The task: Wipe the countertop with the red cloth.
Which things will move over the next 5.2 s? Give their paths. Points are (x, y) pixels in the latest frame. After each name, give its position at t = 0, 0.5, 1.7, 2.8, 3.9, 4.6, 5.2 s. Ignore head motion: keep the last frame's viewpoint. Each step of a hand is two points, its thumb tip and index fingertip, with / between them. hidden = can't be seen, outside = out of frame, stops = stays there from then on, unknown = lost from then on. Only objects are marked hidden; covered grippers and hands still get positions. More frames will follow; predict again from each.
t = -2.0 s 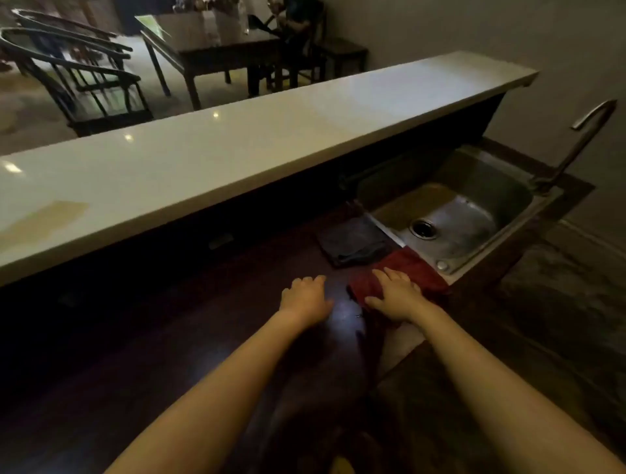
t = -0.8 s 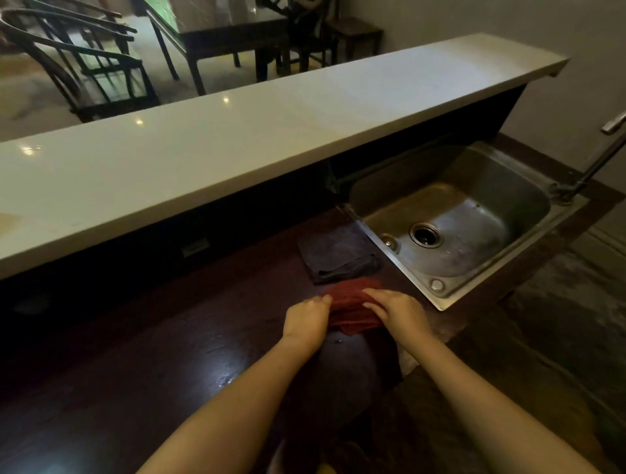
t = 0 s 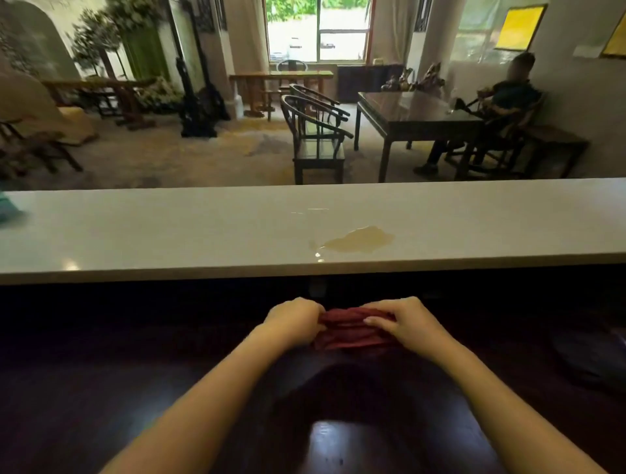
red cloth: (350, 328) (338, 199) (335, 243) (303, 220) (299, 232) (261, 243) (273, 229)
left hand: (327, 325)/(325, 322) (307, 186)/(318, 186) (280, 215)/(273, 198) (251, 227)/(249, 213) (248, 225)/(245, 211) (255, 257)/(246, 238) (246, 232)/(250, 225)
right hand: (366, 323)/(360, 310) (351, 183)/(340, 176) (318, 247)/(305, 234) (276, 222)/(269, 211) (262, 232)/(260, 217) (253, 261)/(259, 229) (295, 222)/(283, 220)

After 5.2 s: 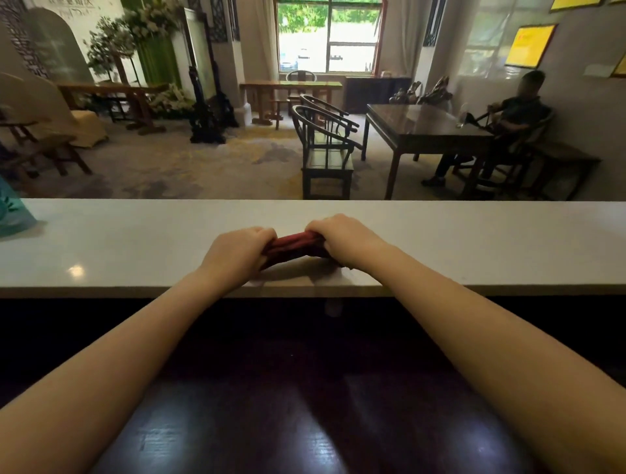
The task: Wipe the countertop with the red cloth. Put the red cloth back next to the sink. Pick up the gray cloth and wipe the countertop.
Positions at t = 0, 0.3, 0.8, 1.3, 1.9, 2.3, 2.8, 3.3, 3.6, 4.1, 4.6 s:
red cloth: (294, 247) (316, 237) (492, 248) outside outside outside outside stops
gray cloth: hidden hidden hidden outside outside outside outside (614, 390) (616, 393) (610, 390) (572, 319)
left hand: (270, 251)/(273, 243) (290, 233)/(293, 226) (457, 239)/(459, 233) outside outside outside (619, 388)/(609, 361) (614, 394)/(598, 366) (612, 390)/(596, 370) (603, 386)/(590, 376) (563, 319)/(550, 306)
right hand: (320, 242)/(307, 239) (338, 237)/(330, 229) (511, 243)/(497, 244) outside outside outside outside outside/(623, 375) outside/(624, 377) outside/(622, 377) (593, 324)/(584, 306)

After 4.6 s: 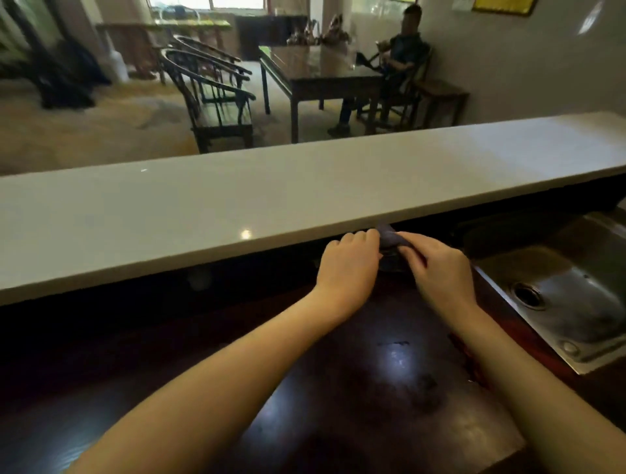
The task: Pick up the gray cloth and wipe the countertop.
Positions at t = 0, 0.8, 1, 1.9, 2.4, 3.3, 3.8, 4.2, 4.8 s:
gray cloth: (387, 246) (128, 213) (144, 232) (144, 228) (108, 241) (107, 210) (212, 212) (188, 182) (103, 215)
left hand: (380, 248)/(372, 238) (107, 204)/(100, 194) (129, 229)/(125, 225) (53, 227)/(51, 205) (26, 234)/(31, 215) (24, 235)/(27, 214) (24, 238)/(26, 217) stops
right hand: (403, 248)/(397, 232) (136, 190)/(138, 188) (129, 204)/(149, 212) (101, 237)/(88, 217) (53, 258)/(38, 241) (54, 217)/(50, 204) (171, 214)/(165, 198) (147, 180)/(146, 169) (47, 221)/(41, 206)

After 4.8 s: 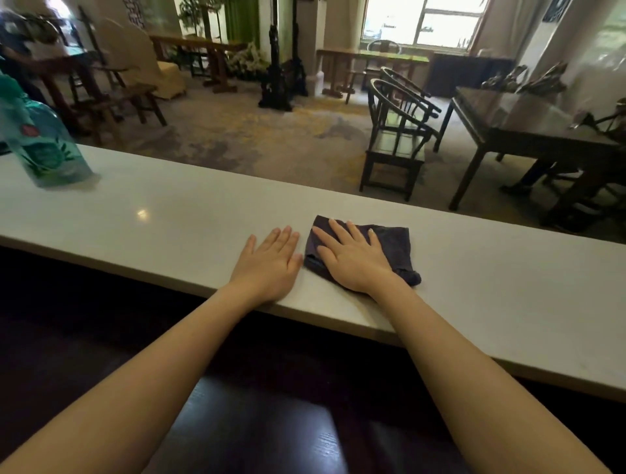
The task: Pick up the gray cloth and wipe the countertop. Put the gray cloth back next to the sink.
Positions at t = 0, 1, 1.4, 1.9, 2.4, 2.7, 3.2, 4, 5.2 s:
gray cloth: (360, 253) (203, 248) (200, 245) (164, 245) (162, 247) (212, 234) (475, 333) outside outside
left hand: (300, 250)/(297, 227) (161, 223)/(173, 205) (160, 218)/(173, 201) (142, 245)/(163, 217) (141, 252)/(139, 237) (187, 231)/(185, 222) (445, 311)/(443, 293) outside outside
right hand: (320, 244)/(313, 225) (159, 238)/(165, 216) (159, 235)/(167, 215) (144, 255)/(181, 220) (167, 257)/(173, 245) (225, 238)/(227, 235) (499, 340)/(491, 334) outside outside

